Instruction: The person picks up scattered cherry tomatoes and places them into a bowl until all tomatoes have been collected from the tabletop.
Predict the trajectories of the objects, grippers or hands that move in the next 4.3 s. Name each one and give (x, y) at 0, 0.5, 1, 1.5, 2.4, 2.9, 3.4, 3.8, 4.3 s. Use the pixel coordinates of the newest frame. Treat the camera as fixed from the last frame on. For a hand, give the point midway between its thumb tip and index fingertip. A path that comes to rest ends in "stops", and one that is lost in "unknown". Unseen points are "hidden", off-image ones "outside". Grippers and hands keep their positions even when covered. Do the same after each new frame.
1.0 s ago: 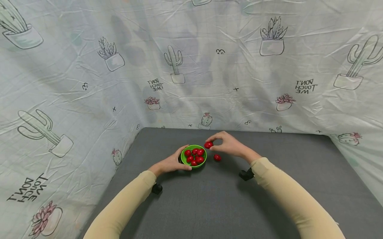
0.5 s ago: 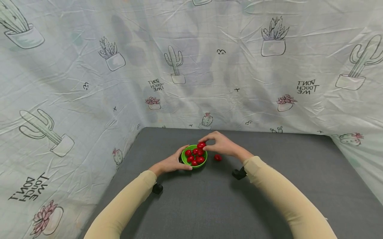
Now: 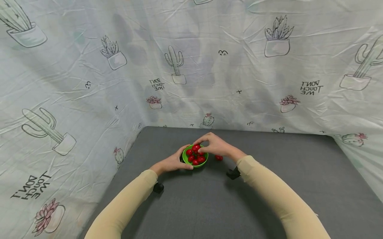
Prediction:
right hand: (194, 149) (190, 152) (188, 153) (193, 149) (209, 140) (214, 147) (216, 153) (216, 156) (216, 156)

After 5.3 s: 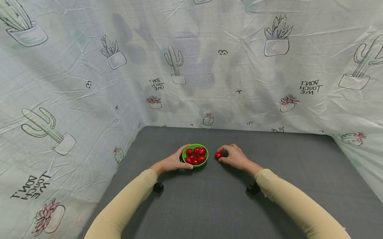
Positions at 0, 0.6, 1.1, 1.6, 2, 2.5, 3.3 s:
red cherry tomato: (218, 155) (219, 146) (218, 139) (211, 136) (204, 137) (199, 140) (195, 148)
right hand: (217, 157) (217, 147) (215, 140) (209, 136) (202, 137) (196, 140) (193, 149)

